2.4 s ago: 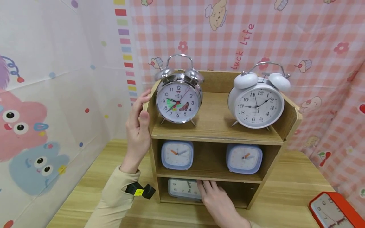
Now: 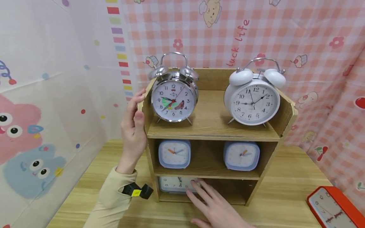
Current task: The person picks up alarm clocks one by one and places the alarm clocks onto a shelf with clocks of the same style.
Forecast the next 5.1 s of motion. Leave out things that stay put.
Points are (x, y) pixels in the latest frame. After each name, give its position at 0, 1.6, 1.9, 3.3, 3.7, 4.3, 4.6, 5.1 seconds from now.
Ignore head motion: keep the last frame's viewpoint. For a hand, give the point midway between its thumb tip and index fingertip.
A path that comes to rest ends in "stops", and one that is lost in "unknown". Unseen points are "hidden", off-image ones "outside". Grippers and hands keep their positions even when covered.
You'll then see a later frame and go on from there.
red rectangular alarm clock: (334, 212) (334, 212) (334, 212) hidden hidden (305, 207) (291, 209) (260, 214)
right hand: (187, 200) (283, 181) (295, 184) unknown

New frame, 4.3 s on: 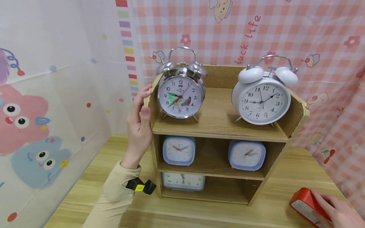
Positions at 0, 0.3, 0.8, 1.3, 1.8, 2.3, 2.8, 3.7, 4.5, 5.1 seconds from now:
red rectangular alarm clock: (313, 210) (297, 212) (266, 216) (246, 219) (235, 214) (230, 208) (227, 203) (223, 195) (225, 194) (226, 194)
right hand: (301, 198) (285, 207) (256, 215) (230, 218) (218, 214) (212, 212) (208, 211) (208, 198) (216, 188) (217, 186)

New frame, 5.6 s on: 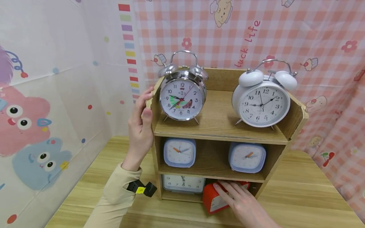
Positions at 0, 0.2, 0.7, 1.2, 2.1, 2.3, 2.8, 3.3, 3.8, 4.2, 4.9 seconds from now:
red rectangular alarm clock: (226, 196) (226, 196) (228, 194) (229, 193) (229, 192) stops
right hand: (218, 187) (219, 187) (220, 185) (221, 184) (222, 182) (222, 181) (222, 182) (221, 182) (222, 182) (221, 179) (219, 181)

